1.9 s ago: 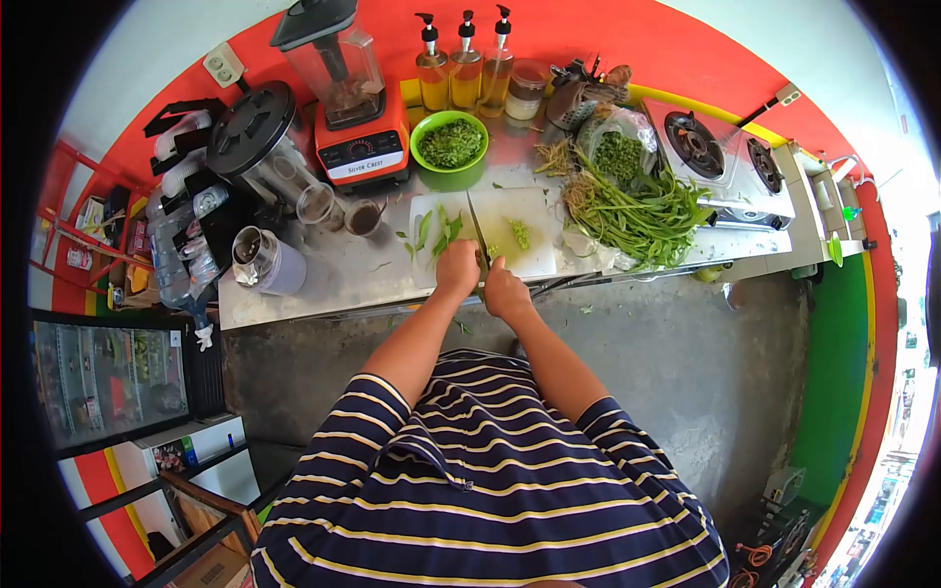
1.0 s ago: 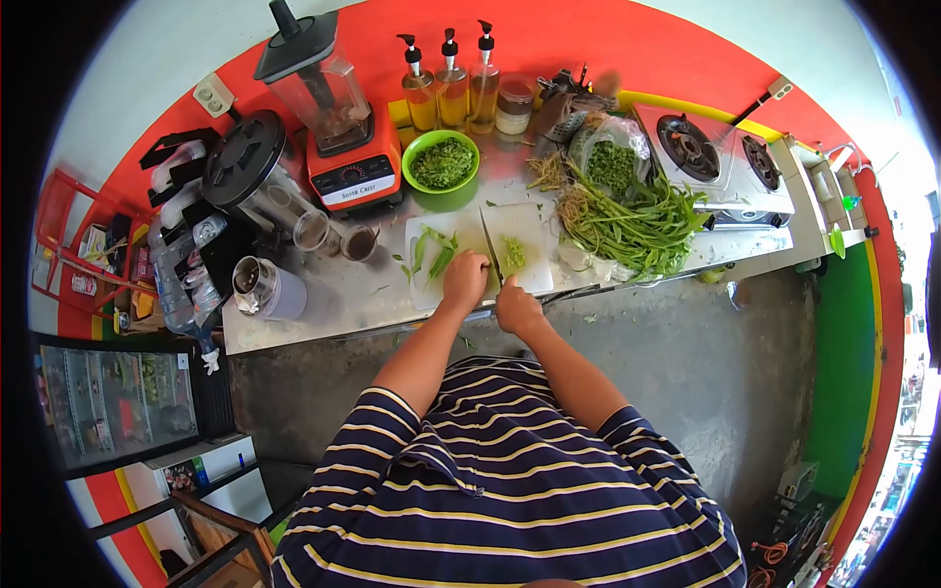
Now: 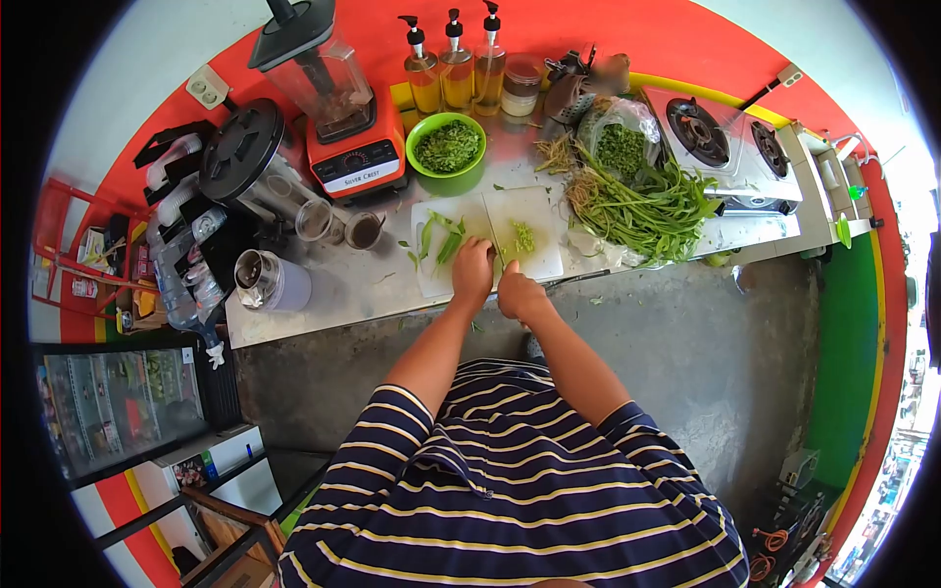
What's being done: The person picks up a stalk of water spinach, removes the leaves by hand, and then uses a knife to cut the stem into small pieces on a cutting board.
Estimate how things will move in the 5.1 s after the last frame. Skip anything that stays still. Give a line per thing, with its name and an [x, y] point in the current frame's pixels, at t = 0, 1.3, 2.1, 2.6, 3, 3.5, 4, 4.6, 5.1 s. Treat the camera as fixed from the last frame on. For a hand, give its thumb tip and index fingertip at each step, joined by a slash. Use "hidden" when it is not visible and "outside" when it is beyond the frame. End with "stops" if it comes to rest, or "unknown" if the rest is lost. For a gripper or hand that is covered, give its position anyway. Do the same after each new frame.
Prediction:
right hand: [505, 296]/[517, 273] [500, 302]/[508, 285] [524, 285]/[533, 272] [525, 287]/[533, 271] [524, 282]/[528, 258] [520, 291]/[524, 269] [516, 302]/[518, 272] [512, 295]/[519, 268] [505, 303]/[513, 279]

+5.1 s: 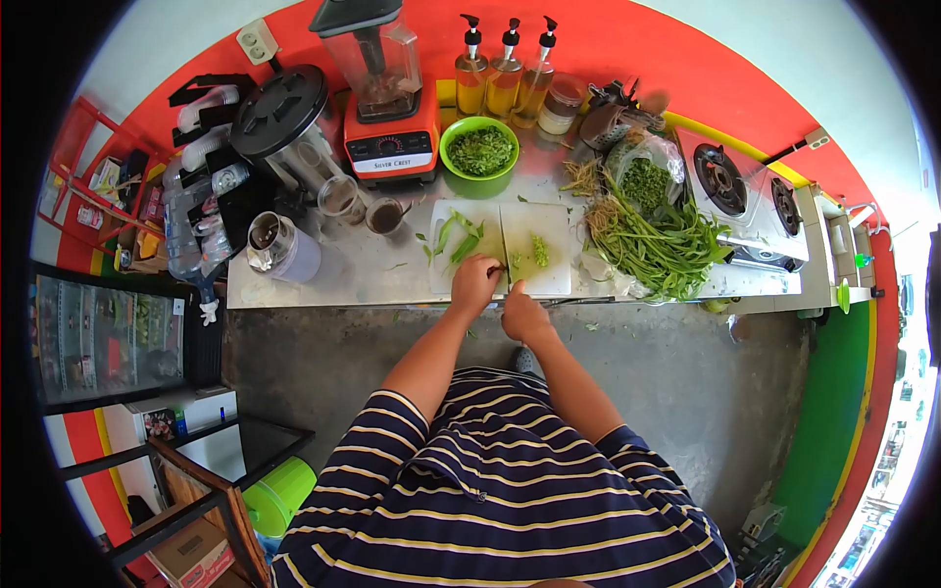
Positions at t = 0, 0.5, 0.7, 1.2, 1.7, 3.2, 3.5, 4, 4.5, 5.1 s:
kitchen knife: [506, 251] [502, 252] [503, 255] [500, 255] [497, 252] [491, 260] [490, 263] [488, 262] [517, 249] [520, 280]
short water spinach stem: [503, 268] [502, 269] [499, 270] [495, 269] [494, 273] [488, 273] [485, 274] [484, 274] hidden hidden
left hand: [499, 268]/[499, 265] [496, 271]/[494, 266] [494, 272]/[496, 267] [493, 270]/[490, 265] [489, 273]/[492, 269] [484, 274]/[485, 270] [485, 276]/[481, 270] [479, 276]/[480, 270] [452, 263]/[456, 249] [430, 259]/[422, 256]
right hand: [510, 312]/[522, 290] [509, 304]/[519, 286] [510, 319]/[519, 296] [510, 311]/[516, 291] [507, 302]/[515, 284] [497, 313]/[508, 297] [496, 317]/[507, 297] [487, 317]/[503, 297] [527, 293]/[535, 274] [549, 309]/[548, 299]

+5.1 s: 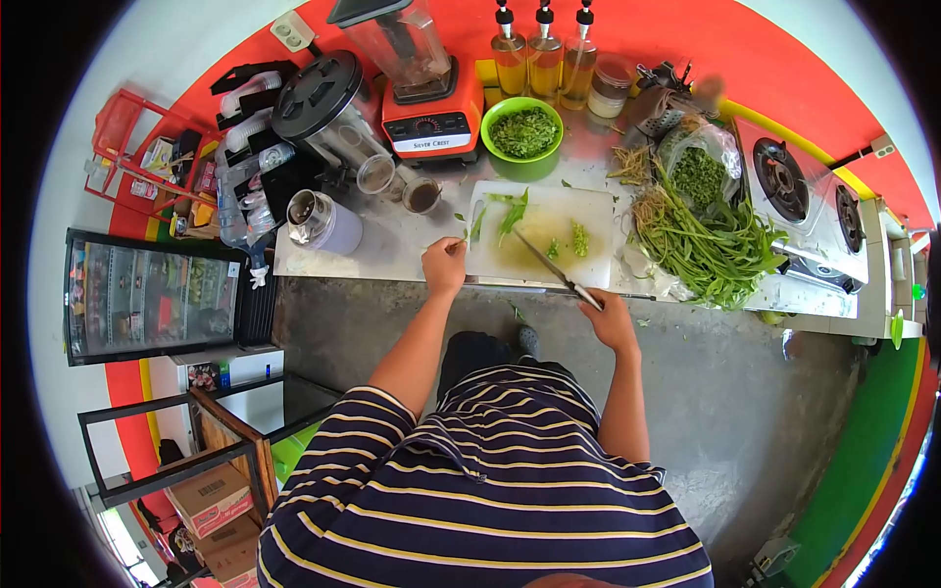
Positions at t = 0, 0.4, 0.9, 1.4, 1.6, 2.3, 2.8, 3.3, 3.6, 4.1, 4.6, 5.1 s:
kitchen knife: [554, 269] [564, 265] [579, 264] [580, 254] [566, 250] [551, 245] [548, 241] [548, 241] [547, 239] stops
slender water spinach sprig: [475, 226] [457, 226] [481, 235] [540, 251] stops
left hand: [465, 240]/[458, 237] [454, 234]/[449, 232] [491, 234]/[485, 239] [546, 250]/[545, 247] [546, 254]/[546, 251] [538, 261]/[546, 255] [539, 257]/[540, 255] stops
right hand: [580, 303]/[582, 292] [592, 293]/[595, 286] [601, 293]/[606, 289] [589, 293]/[596, 292] [571, 287]/[582, 287] [551, 286]/[565, 283] [550, 279]/[566, 277] [549, 278]/[565, 274] [548, 279]/[564, 273] stops

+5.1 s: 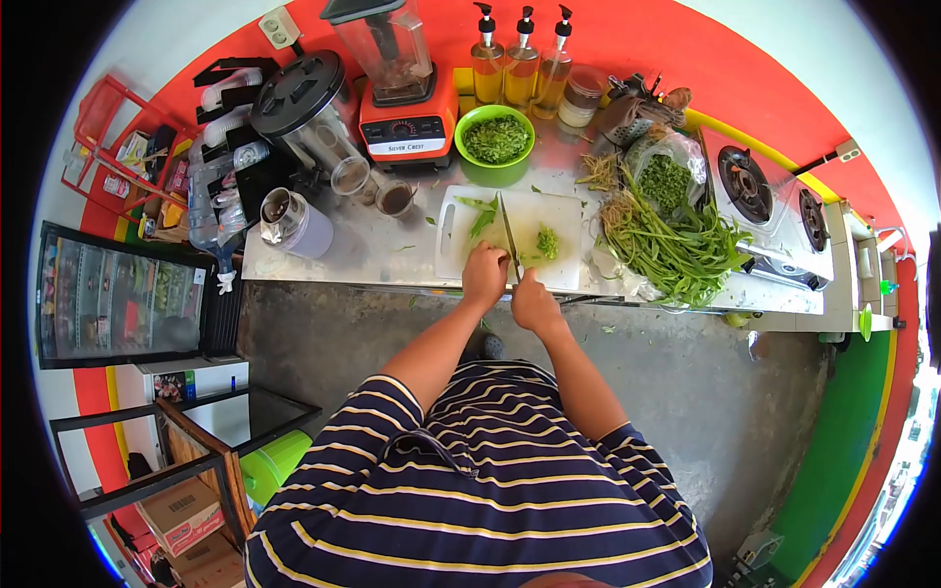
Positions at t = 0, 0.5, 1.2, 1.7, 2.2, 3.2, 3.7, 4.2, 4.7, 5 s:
kitchen knife: [510, 241] [510, 247] [506, 248] [504, 249] [505, 250] [492, 248] [531, 248] [513, 250] [511, 243] [508, 245]

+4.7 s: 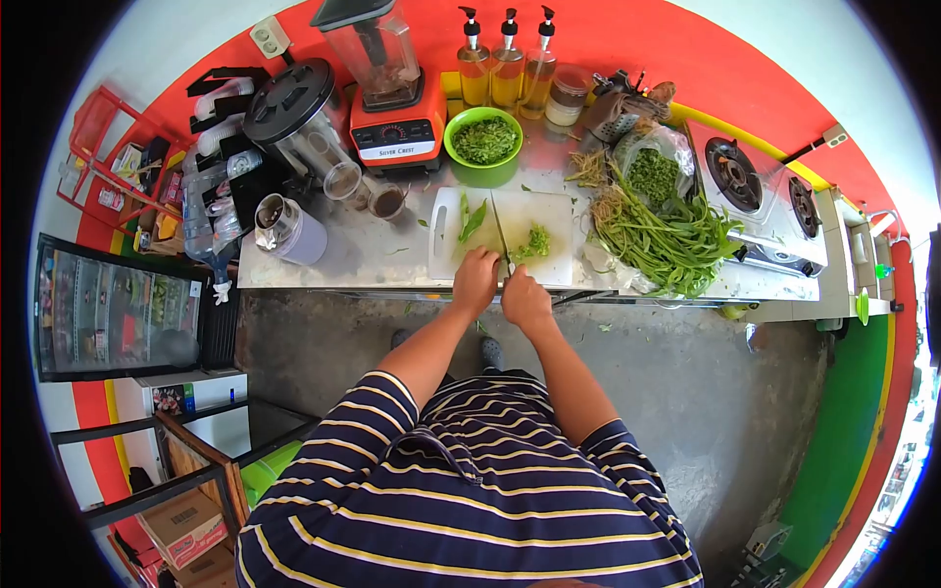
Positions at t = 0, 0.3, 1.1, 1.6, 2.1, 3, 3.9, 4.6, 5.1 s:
kitchen knife: [503, 241] [500, 243] [494, 242] [492, 250] [488, 249] [521, 243] [505, 236] [524, 274] [551, 264]
left hand: [496, 259]/[497, 258] [490, 261]/[493, 256] [487, 263]/[489, 256] [485, 264]/[485, 257] [484, 265]/[480, 260] [497, 255]/[497, 251] [484, 253]/[486, 244] [472, 233]/[467, 219] [461, 228]/[465, 223]
right hand: [513, 283]/[523, 276] [503, 287]/[516, 284] [499, 285]/[516, 281] [494, 293]/[512, 289] [492, 295]/[509, 287] [518, 284]/[533, 282] [507, 277]/[521, 273] [553, 304]/[555, 289] [572, 297]/[577, 286]

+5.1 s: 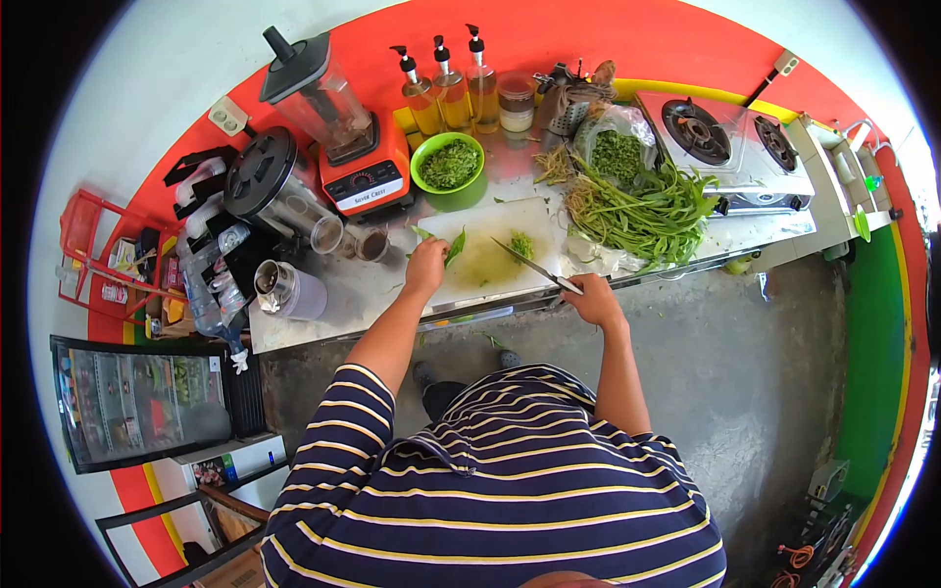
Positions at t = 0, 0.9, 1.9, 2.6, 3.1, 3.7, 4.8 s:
kitchen knife: [537, 266] [508, 252] [490, 251] stops
narrow water spinach leaf with stem: [425, 237] [486, 247] [474, 268] stops
left hand: [445, 253]/[448, 247] [491, 261]/[493, 247] [455, 302]/[468, 263] [456, 303]/[469, 265] unknown
right hand: [564, 292]/[566, 281] [523, 282]/[532, 285] [505, 288]/[515, 283] [497, 291]/[508, 286] [499, 291]/[508, 280] [493, 294]/[503, 285] [498, 288]/[506, 271]

